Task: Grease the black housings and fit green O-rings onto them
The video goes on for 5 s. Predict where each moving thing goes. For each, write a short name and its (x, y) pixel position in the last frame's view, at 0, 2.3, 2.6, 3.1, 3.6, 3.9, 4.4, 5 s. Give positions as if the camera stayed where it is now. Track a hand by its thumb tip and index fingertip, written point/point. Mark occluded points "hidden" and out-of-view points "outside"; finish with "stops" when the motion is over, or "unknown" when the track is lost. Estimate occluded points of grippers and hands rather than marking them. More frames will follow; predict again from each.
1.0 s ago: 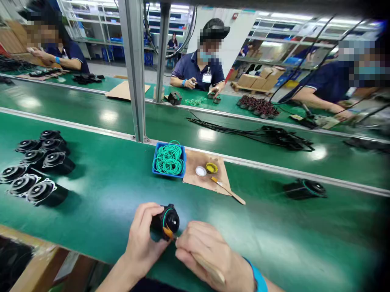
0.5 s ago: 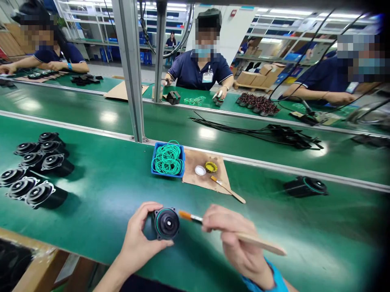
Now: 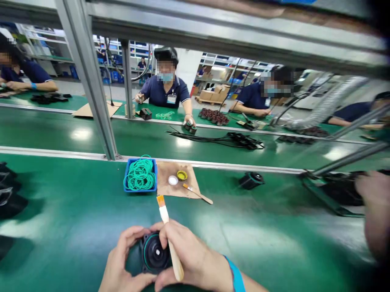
wooden-handled brush: (170, 238) (160, 181) (154, 204) (159, 222) (162, 239) (157, 250) (190, 212) (173, 224)
black housing: (156, 252) (264, 188) hidden hidden hidden hidden hidden hidden
black housing: hidden (137, 237) (123, 243) (137, 236) (141, 232) (128, 238) (135, 232) (134, 232)
green O-ring: hidden (146, 202) (142, 229) (141, 234) (144, 234) (141, 232) (143, 230) (143, 234)
left hand: (157, 274)/(141, 231) (137, 242)/(130, 217) (141, 245)/(134, 218) (135, 234)/(137, 225) (129, 247)/(138, 243) (132, 250)/(139, 249) (143, 245)/(131, 216) (146, 246)/(137, 224)
right hand: outside/(165, 253) (144, 188)/(152, 190) (142, 215)/(150, 215) (141, 247)/(150, 228) (154, 250)/(162, 257) (153, 258)/(156, 264) (188, 208)/(171, 203) (163, 216)/(164, 234)

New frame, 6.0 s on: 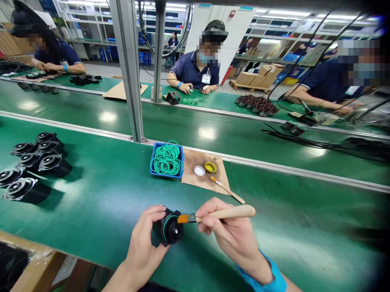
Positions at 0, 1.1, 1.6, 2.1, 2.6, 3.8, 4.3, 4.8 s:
wooden-handled brush: (216, 215) (199, 221) (187, 266) (234, 239) (204, 221) (256, 205) (256, 191) (256, 176)
black housing: (168, 228) (164, 224) (160, 221) (160, 223) (169, 229) (230, 208) hidden hidden
green O-ring: (171, 228) (167, 229) (160, 225) (158, 229) (175, 239) (276, 222) hidden hidden
left hand: (167, 229)/(164, 217) (154, 227)/(161, 220) (155, 226)/(155, 216) (164, 242)/(154, 210) (170, 244)/(163, 214) unknown
right hand: (201, 215)/(195, 228) (183, 220)/(182, 233) (171, 267)/(171, 268) (217, 232)/(196, 225) (181, 248)/(187, 216) (238, 228)/(243, 197) unknown

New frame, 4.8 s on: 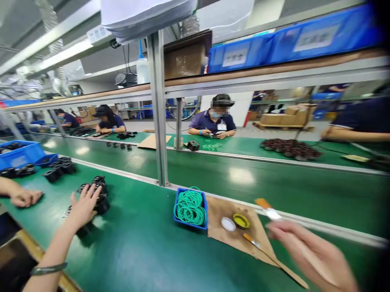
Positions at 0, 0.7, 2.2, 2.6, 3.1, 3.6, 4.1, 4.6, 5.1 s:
wooden-handled brush: (296, 239) (196, 200) (218, 281) outside (234, 270) (228, 271) (231, 269) (241, 276) (231, 287)
black housing: hidden (184, 261) (187, 256) (189, 260) (189, 268) (190, 272) (195, 283) (197, 286) (193, 280)
green O-ring: hidden hidden (192, 278) (190, 271) (192, 274) (192, 279) (197, 291) outside (200, 291)
left hand: (98, 204)/(102, 192) outside/(185, 247) (182, 278)/(185, 276) (180, 281)/outside (194, 291)/(185, 259) outside/(185, 261) outside/(192, 269) (191, 291)/(192, 274) (186, 289)/(193, 275)
right hand: (253, 220)/(246, 225) (193, 203)/(191, 206) (205, 288)/(195, 279) outside (229, 254)/(221, 273) (215, 257)/(220, 280) (217, 260)/(218, 284) (225, 266)/(226, 283) (212, 278)/outside

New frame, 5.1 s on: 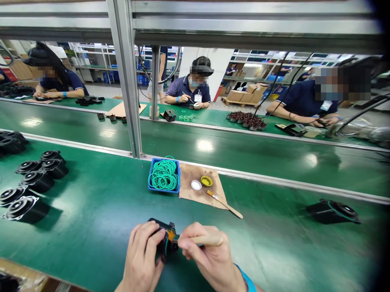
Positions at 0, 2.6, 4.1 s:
wooden-handled brush: (195, 239) (183, 172) (173, 226)
black housing: (162, 239) (306, 211) (306, 211)
black housing: (27, 209) hidden (152, 230)
green O-ring: (168, 242) (319, 209) (319, 209)
right hand: (179, 237)/(181, 251) (176, 179)/(178, 182) (157, 248)/(160, 229)

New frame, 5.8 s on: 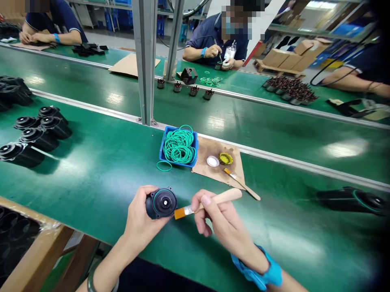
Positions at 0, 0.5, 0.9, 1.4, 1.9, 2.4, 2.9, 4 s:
wooden-handled brush: (208, 204) (212, 204) (215, 216) (226, 223) (209, 235) (195, 275) (277, 245) (378, 171)
black housing: (162, 204) (163, 206) (167, 218) (165, 217) (164, 215) (163, 210) (166, 219) (328, 188)
green O-ring: (164, 202) (166, 206) (170, 218) (169, 220) (170, 219) (166, 211) (166, 220) hidden
left hand: (166, 209)/(158, 192) (169, 212)/(160, 195) (169, 219)/(164, 204) (159, 215)/(161, 208) (155, 217)/(163, 209) (155, 214)/(157, 202) (171, 228)/(163, 201) (156, 206)/(157, 191)
right hand: (201, 194)/(195, 221) (197, 200)/(189, 218) (192, 207)/(183, 221) (201, 218)/(193, 235) (183, 232)/(180, 240) (173, 284)/(170, 267) (256, 234)/(224, 221) (319, 171)/(327, 172)

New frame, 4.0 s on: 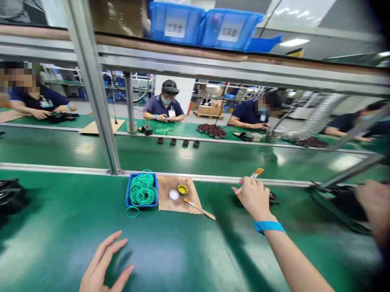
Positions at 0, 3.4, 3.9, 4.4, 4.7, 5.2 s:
wooden-handled brush: (251, 180) (188, 229) (181, 244) (187, 270) (191, 279) outside
black housing: (247, 197) hidden (240, 203) (240, 203) hidden hidden
black housing: hidden (113, 255) (162, 271) stops
green O-ring: (132, 212) (174, 255) (164, 268) (164, 270) (164, 270) (163, 274)
left hand: (124, 260)/(125, 242) (121, 277)/(133, 221) outside/(152, 240) (165, 291)/(155, 256) (165, 289)/(155, 270) (152, 284)/(161, 285)
right hand: (233, 187)/(235, 186) (174, 240)/(181, 245) (162, 248)/(167, 252) outside/(177, 276) (174, 287)/(176, 286) outside

